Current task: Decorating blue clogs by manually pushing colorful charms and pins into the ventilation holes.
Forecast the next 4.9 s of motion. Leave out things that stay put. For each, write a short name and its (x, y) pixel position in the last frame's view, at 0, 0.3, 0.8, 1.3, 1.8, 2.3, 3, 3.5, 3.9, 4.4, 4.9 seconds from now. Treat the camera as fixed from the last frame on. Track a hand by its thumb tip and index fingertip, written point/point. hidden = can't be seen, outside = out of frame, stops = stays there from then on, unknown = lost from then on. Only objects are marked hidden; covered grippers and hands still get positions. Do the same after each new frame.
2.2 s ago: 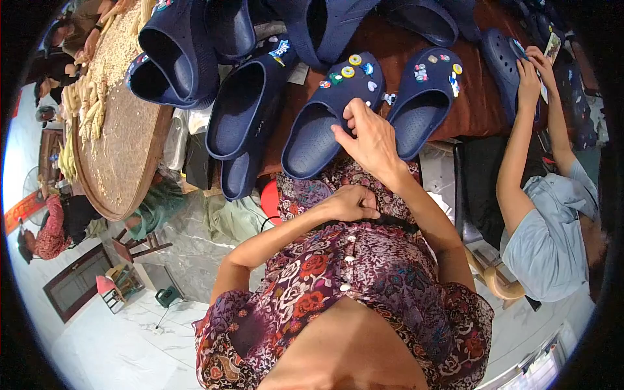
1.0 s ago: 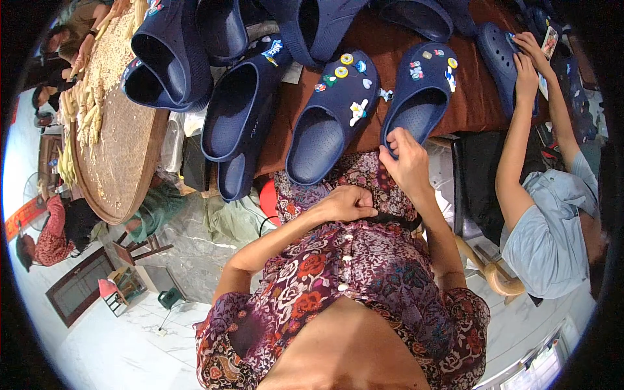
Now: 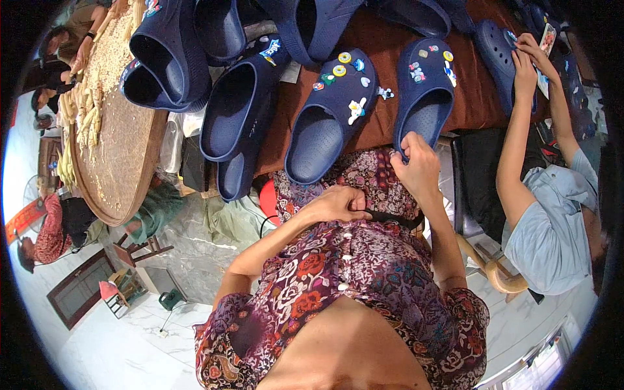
navy clog with round, heart and white figure charms: (331, 114) (331, 114) (331, 114) (331, 114) (331, 114) (331, 114) (331, 114) (326, 114) (306, 135) (297, 129) (295, 133)
left hand: (368, 218)/(357, 213) (359, 218)/(354, 211) (323, 226)/(328, 215) (308, 231)/(312, 222) (311, 235)/(316, 224) (327, 220)/(325, 212) (327, 175)/(322, 164) (353, 125)/(339, 120) (321, 146)/(314, 136) (313, 135)/(302, 123) (316, 153)/(300, 147)
right hand: (400, 154)/(407, 148) (397, 151)/(406, 144) (363, 147)/(371, 142) (335, 151)/(357, 145) (335, 149)/(356, 152) (341, 145)/(358, 149) (381, 98)/(383, 73) (379, 104)/(379, 83) (374, 100)/(372, 92) (372, 107)/(371, 98) (434, 116)/(440, 110)

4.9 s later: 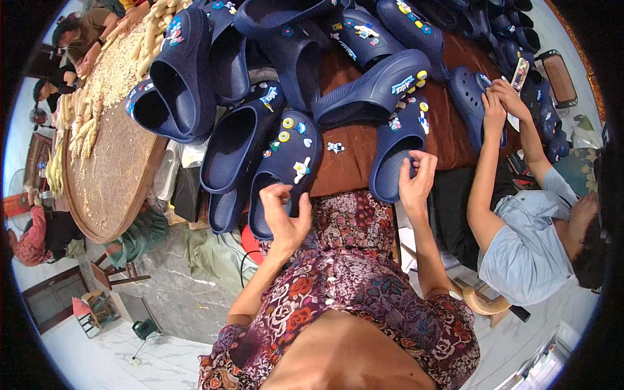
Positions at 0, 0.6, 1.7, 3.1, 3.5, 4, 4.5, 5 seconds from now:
navy clog with yellow round and small square charms: (400, 148) (402, 147) (382, 139) (393, 126) (393, 126) (393, 126) (393, 126) (392, 149)
navy clog with Alice lettering and yellow round charms: (373, 92) (386, 83) (300, 121) (342, 154) (343, 151) (340, 143) (342, 137) (342, 136)
small white and blue figure charm: (335, 147) hidden hidden (382, 140) (413, 150) (377, 161) (402, 161) (425, 161)
left hand: (301, 193)/(288, 187) (351, 107)/(342, 76) (291, 146)/(298, 140) (326, 181)/(319, 169) (330, 178)/(320, 166) (335, 187)/(310, 157) (362, 189)/(353, 157) (360, 186)/(357, 160)
right hand: (407, 161)/(412, 154) (408, 147)/(421, 136) (403, 142)/(411, 124) (386, 146)/(383, 134) (418, 147)/(416, 138) (381, 156)/(378, 153) (416, 166)/(412, 170) (414, 154)/(424, 149)

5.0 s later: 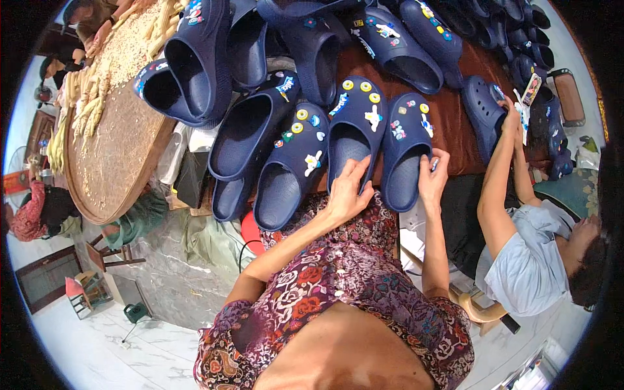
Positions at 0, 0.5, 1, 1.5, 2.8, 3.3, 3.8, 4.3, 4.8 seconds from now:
navy clog with yellow round and small square charms: (407, 149) (418, 150) (412, 139) (367, 138) (369, 115) (371, 134) (366, 143) stops
navy clog with Alice lettering and yellow round charms: (355, 132) (366, 133) (388, 127) (411, 123) (417, 133) stops
small white and blue figure charm: (434, 164) (445, 163) (451, 160) (398, 139) (340, 142) hidden hidden hidden hidden
pink and light blue charm: (398, 130) (398, 130) (398, 130) (398, 130) (398, 130) (398, 130) (398, 130) (398, 130) (382, 127)
left hand: (368, 183)/(367, 156) (378, 184)/(381, 159) (397, 191)/(403, 168) (388, 223)/(404, 215) (364, 195)/(367, 180) (356, 132)/(352, 113) (361, 126)/(342, 113) (361, 119)/(340, 117) (355, 121)/(339, 113)
right hand: (423, 156)/(433, 152) (437, 154)/(444, 150) (441, 149)/(447, 145) (388, 134)/(398, 127) (350, 140)/(347, 133) (383, 108)/(394, 102) (376, 116)/(390, 113) (385, 116)/(392, 116) (383, 120)/(390, 121)

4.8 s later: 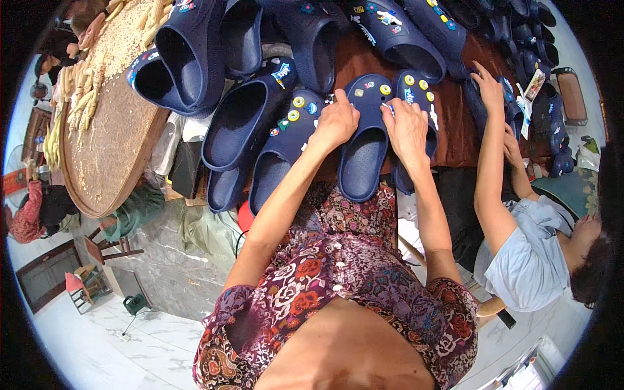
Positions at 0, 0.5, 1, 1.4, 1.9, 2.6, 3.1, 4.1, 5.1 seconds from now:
pink and light blue charm: (352, 109) (350, 110) (349, 112) hidden hidden (341, 90) (341, 89) (341, 88) (335, 83)
left hand: (354, 109)/(338, 101) (349, 107)/(344, 103) (356, 111)/(343, 113) (351, 114)/(345, 112) (347, 120)/(347, 117) (343, 104)/(336, 101) (359, 105)/(339, 103) (335, 107)/(336, 98) (343, 98)/(340, 95)
right hand: (383, 109)/(391, 110) (385, 109)/(392, 110) (387, 110)/(392, 110) (385, 109)/(390, 109) (386, 103)/(392, 103) (360, 76)/(364, 74) (379, 88)/(390, 78) (366, 89)/(373, 79) (366, 80)/(373, 77)

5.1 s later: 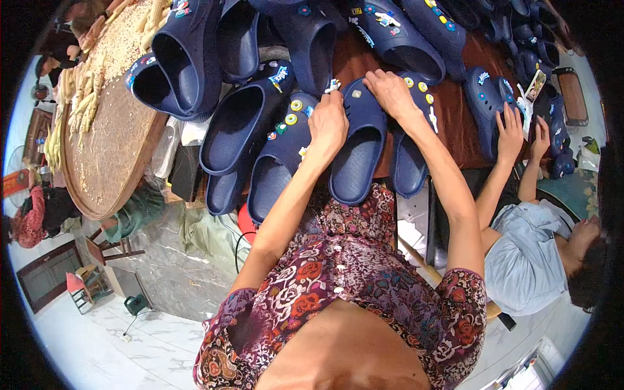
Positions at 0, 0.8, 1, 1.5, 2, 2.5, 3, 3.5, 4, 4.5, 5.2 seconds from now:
navy clog with yellow round and small square charms: (359, 138) (371, 148) (371, 147) (367, 139) (365, 134) stops
left hand: (342, 101)/(338, 98) (355, 152)/(358, 122) (354, 150)/(358, 121) (362, 142)/(362, 119) (404, 198)/(417, 176) (393, 206)/(396, 199) (393, 207)/(395, 201) (396, 208)/(398, 200) (384, 188)/(395, 179) (381, 179)/(388, 161) (383, 162)/(374, 137)
right hand: (365, 83)/(372, 80) (328, 93)/(335, 93) (329, 93)/(335, 91) (384, 74)/(383, 70) (415, 91)/(420, 77) (416, 92)/(420, 84) (418, 92)/(422, 87) (431, 93)/(433, 87) (349, 77)/(352, 72) (389, 84)/(389, 79) (415, 166)/(437, 156)

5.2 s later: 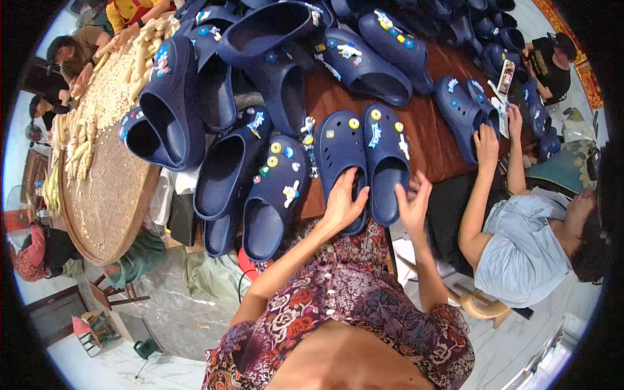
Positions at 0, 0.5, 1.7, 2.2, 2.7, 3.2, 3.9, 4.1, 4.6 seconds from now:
navy clog with yellow round and small square charms: (341, 164) (344, 164) (356, 139) stops
navy clog with Alice lettering and yellow round charms: (387, 164) (387, 164) (387, 164) (387, 164) (387, 164) (383, 162) (409, 146) (418, 119) (400, 34)
navy clog with blue flower and rabbit charms: (397, 47) (397, 47) (408, 62) (323, 127) (321, 154) (314, 159) stops
left hand: (366, 188)/(354, 166) (370, 187)/(356, 165) (356, 189)/(358, 176) (362, 208)/(317, 155) (338, 197)/(318, 166) (317, 195)/(313, 179) stops
right hand: (397, 187)/(418, 172) (401, 206)/(403, 199) (405, 74)/(414, 71) (332, 160)/(342, 153) (405, 174)/(409, 165) (394, 202)/(395, 198) (425, 194)/(423, 189) (437, 171)/(435, 163) (430, 62)/(425, 62)

